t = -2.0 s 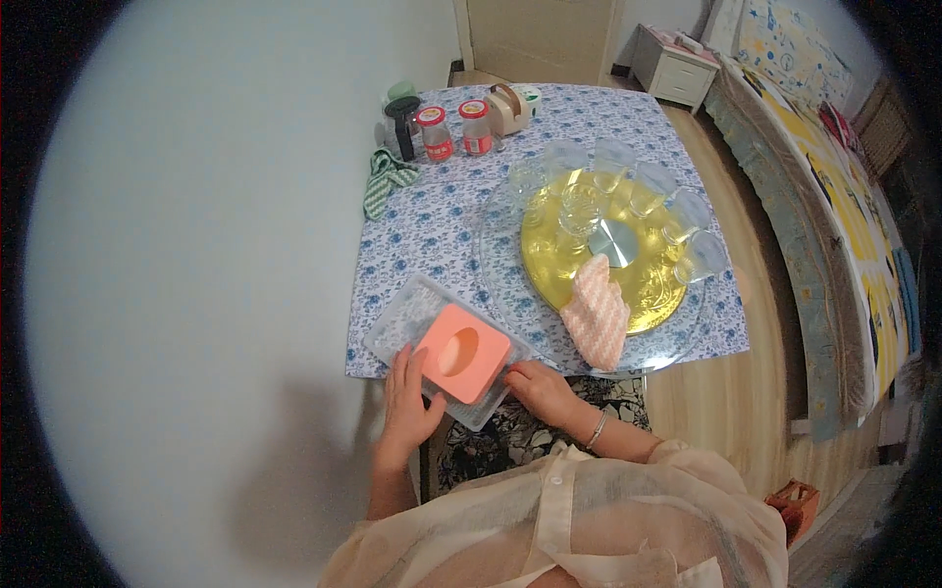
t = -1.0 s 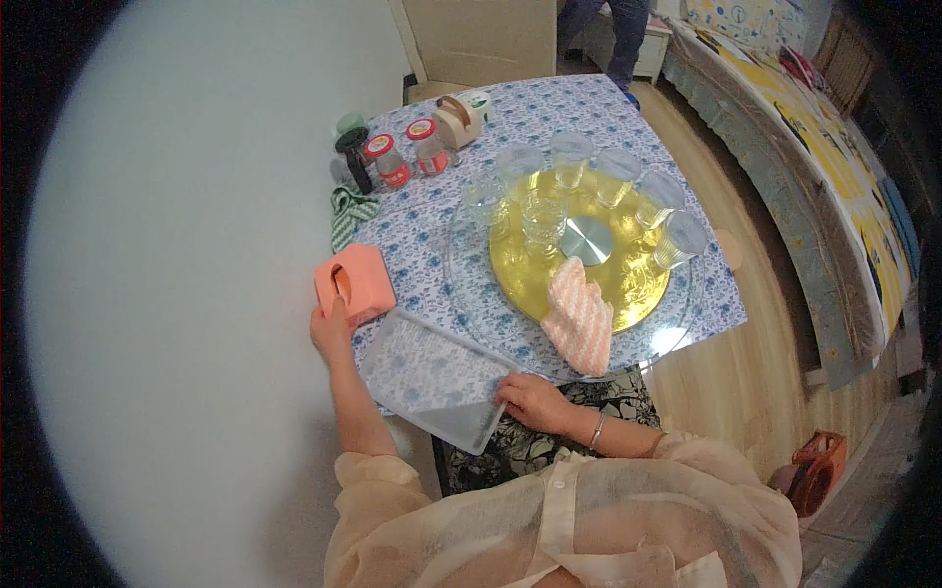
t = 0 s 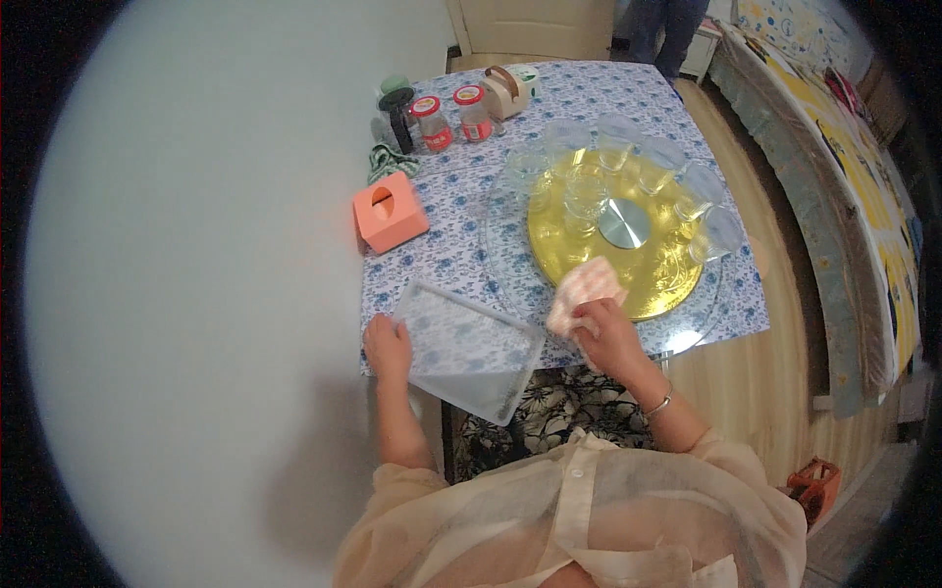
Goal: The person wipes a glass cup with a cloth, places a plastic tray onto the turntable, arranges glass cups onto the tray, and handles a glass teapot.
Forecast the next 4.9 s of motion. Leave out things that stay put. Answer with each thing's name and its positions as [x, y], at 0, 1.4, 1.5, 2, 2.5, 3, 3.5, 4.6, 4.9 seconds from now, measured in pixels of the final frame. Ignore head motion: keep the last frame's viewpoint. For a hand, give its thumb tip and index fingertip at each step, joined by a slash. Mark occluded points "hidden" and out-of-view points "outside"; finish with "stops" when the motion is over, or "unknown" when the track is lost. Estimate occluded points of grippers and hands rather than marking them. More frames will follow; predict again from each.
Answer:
translucent plastic tray: [465, 351] [536, 322] [560, 328] [617, 298] stops
peach striped cloth: [584, 293] [374, 281] stops
clear glass teapot: [586, 196] [586, 196] [586, 196] [586, 196] [586, 196] [581, 193] [588, 190] [404, 251] [418, 239]
left hand: [399, 325]/[385, 319] [446, 335]/[443, 323] [477, 329]/[473, 315] [543, 311]/[527, 287] [523, 239]/[480, 211] [546, 185]/[491, 155] [571, 222]/[539, 188] [406, 272]/[374, 262] [416, 261]/[386, 249]
right hand: [576, 332]/[577, 307] [649, 343]/[644, 324] [665, 338]/[662, 322] [683, 321]/[686, 308] [631, 267]/[647, 221] [565, 220]/[602, 168] [572, 213]/[610, 163] [400, 270]/[407, 216] [409, 259]/[421, 206]

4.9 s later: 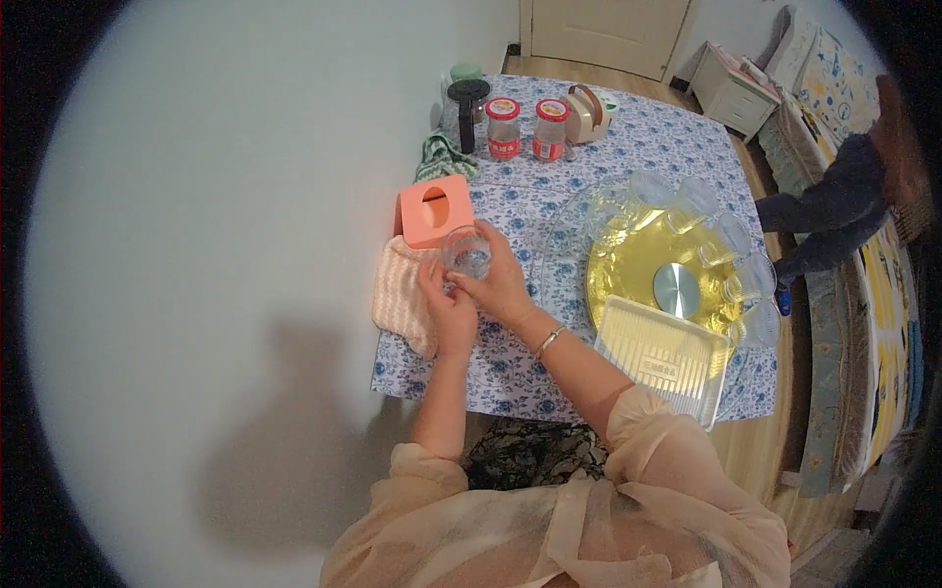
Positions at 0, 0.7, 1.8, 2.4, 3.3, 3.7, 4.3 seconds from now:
coral tissue box: [437, 212] [440, 190] stops
translucent plastic tray: [661, 360] [661, 360] [661, 360] [661, 360] [656, 366] [650, 364] [648, 319]
clear glass teapot: [465, 257] [494, 207] stops
small clear glass pitcher: [565, 232] [565, 232] [555, 233] [446, 272] [455, 274] stops
left hand: [457, 280]/[425, 258] [482, 232]/[465, 205] [541, 266]/[508, 227] [441, 296]/[404, 274] [496, 342]/[485, 316] [571, 371]/[570, 353] [569, 343]/[568, 323]
right hand: [452, 278]/[478, 222] [485, 232]/[516, 181] [536, 245]/[577, 195] [434, 294]/[449, 234] [677, 347]/[687, 331] [680, 429]/[696, 410] [679, 381]/[696, 361]

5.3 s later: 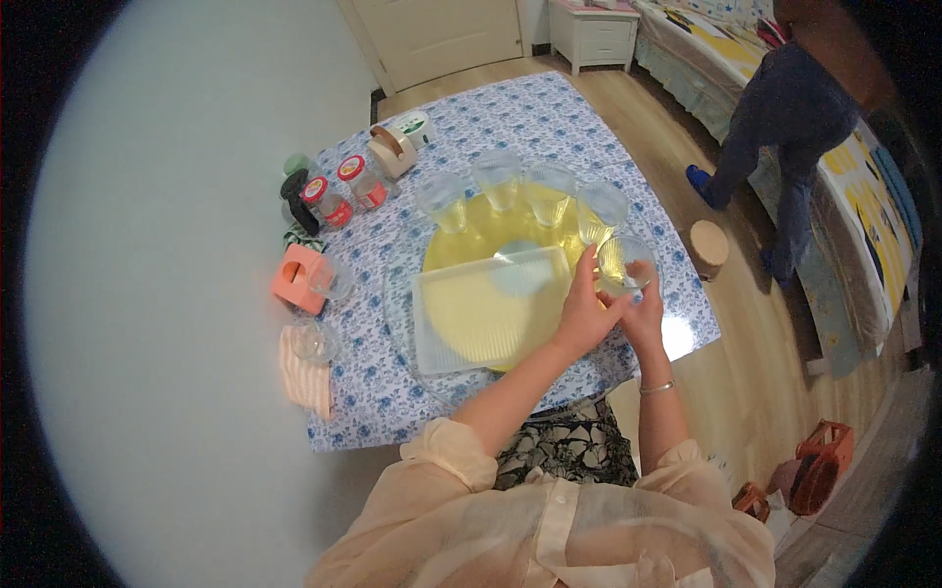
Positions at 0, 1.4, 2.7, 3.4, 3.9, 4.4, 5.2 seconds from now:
translucent plastic tray: [493, 310] [493, 310] [492, 289] [483, 291] [483, 291] [493, 289] [481, 282]
ribbed glass cup: [623, 266] [415, 272] [403, 259] stops
ribbed glass cup: [598, 215] [598, 215] [601, 204] [460, 309] [406, 335] [389, 312] [389, 312]
left hand: [624, 297]/[592, 246] [451, 305]/[469, 294] [538, 313]/[544, 315] [446, 351]/[429, 331] [447, 350]/[419, 325] [444, 354]/[426, 334] [434, 357]/[420, 348]
right hand: [602, 293]/[633, 262] [435, 297]/[429, 253] [585, 227]/[624, 193] [483, 332]/[505, 271] [447, 352]/[466, 292] [502, 345]/[500, 331] [567, 240]/[597, 219]

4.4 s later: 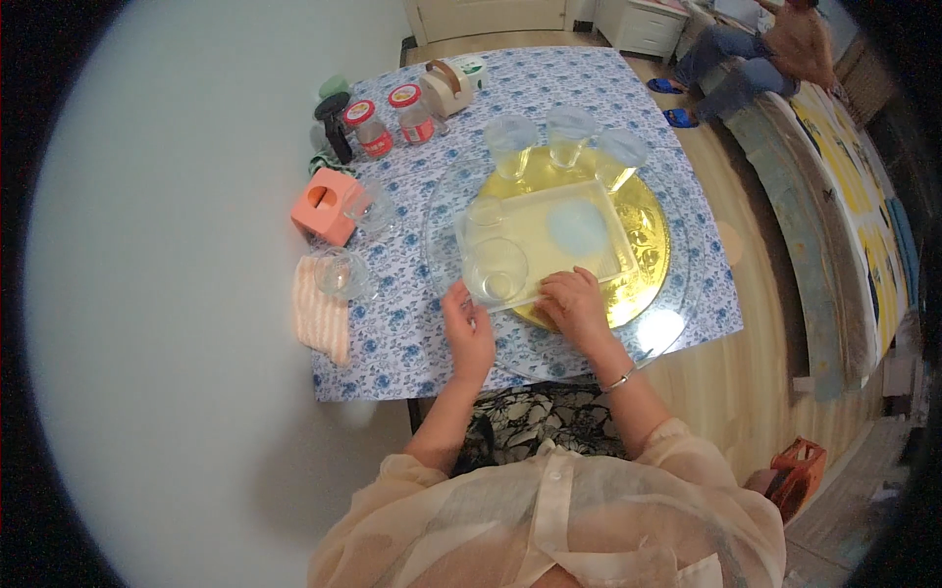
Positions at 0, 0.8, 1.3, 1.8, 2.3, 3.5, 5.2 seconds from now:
ribbed glass cup: [618, 159] [618, 159] [622, 159] [565, 185] [533, 184] stops
ribbed glass cup: [568, 137] [568, 137] [568, 137] [568, 137] [568, 137] [604, 138] [527, 231]
left hand: [480, 306]/[464, 282] [471, 307]/[458, 296] [568, 298]/[568, 277] [557, 273]/[551, 248] [560, 266]/[553, 243] [581, 263]/[577, 233] [562, 308]/[561, 284]
right hand: [543, 303]/[545, 289] [623, 209]/[651, 195] [598, 176]/[634, 155] [548, 209]/[572, 168] [523, 217]/[539, 174] [595, 144]/[615, 129] [527, 267]/[519, 230]

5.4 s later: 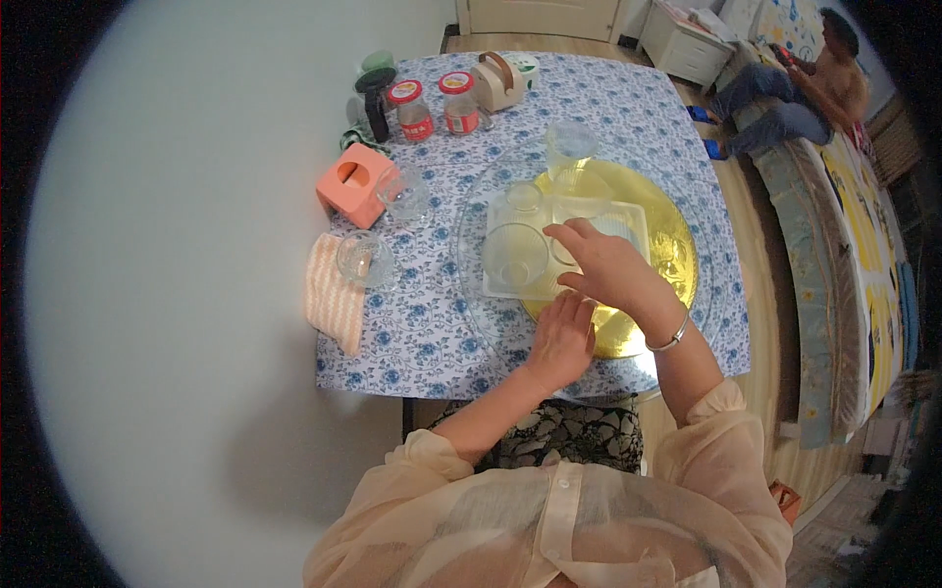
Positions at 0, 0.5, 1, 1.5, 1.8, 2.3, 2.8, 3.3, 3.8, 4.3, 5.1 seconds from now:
ribbed glass cup: [570, 150] [570, 150] [566, 153] [599, 132] [636, 150] [638, 176] [615, 149] [572, 144] [637, 154] [667, 285] [609, 329]
left hand: [590, 328]/[592, 301] [531, 211]/[525, 187] [547, 125]/[529, 121] [575, 123]/[564, 117] [609, 223]/[612, 191] [581, 224]/[591, 201] [568, 150]/[559, 147] [521, 146]/[524, 160] [465, 185]/[464, 181] [455, 269]/[451, 253] [460, 257]/[472, 245]
right hand: [568, 281]/[556, 237] [631, 169]/[634, 158] [565, 182]/[569, 140] [586, 158]/[603, 128] [626, 164]/[637, 140] [627, 185]/[636, 168] [597, 169]/[622, 140] [557, 172]/[579, 138] [620, 180]/[647, 147] [650, 309]/[674, 264] [584, 367]/[605, 305]

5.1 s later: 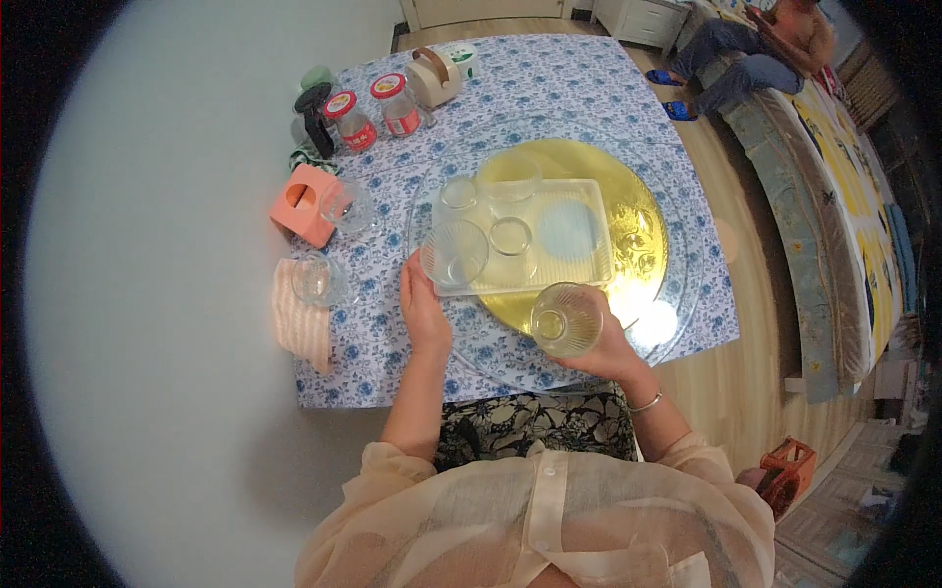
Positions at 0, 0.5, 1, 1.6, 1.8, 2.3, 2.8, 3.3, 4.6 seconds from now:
translucent plastic tray: [521, 237] [520, 240] [522, 237] [567, 185] stops
ribbed glass cup: [565, 319] [546, 321] [543, 320] [543, 320] [543, 320] [543, 320] [543, 320] [544, 316] [507, 272]
left hand: [412, 263]/[424, 247] [411, 264]/[422, 251] [408, 251]/[423, 241] [470, 172]/[491, 171] [482, 164]/[497, 162] [437, 247]/[434, 239] [427, 339]/[426, 328] [510, 346]/[498, 318] [393, 319]/[372, 305]
right hand: [552, 358]/[565, 291] [547, 351]/[559, 294] [602, 263]/[611, 268] [644, 221]/[650, 226] [648, 214]/[653, 220] [663, 231]/[662, 231] [604, 336]/[627, 261] [535, 361]/[573, 280] [434, 367]/[432, 318]

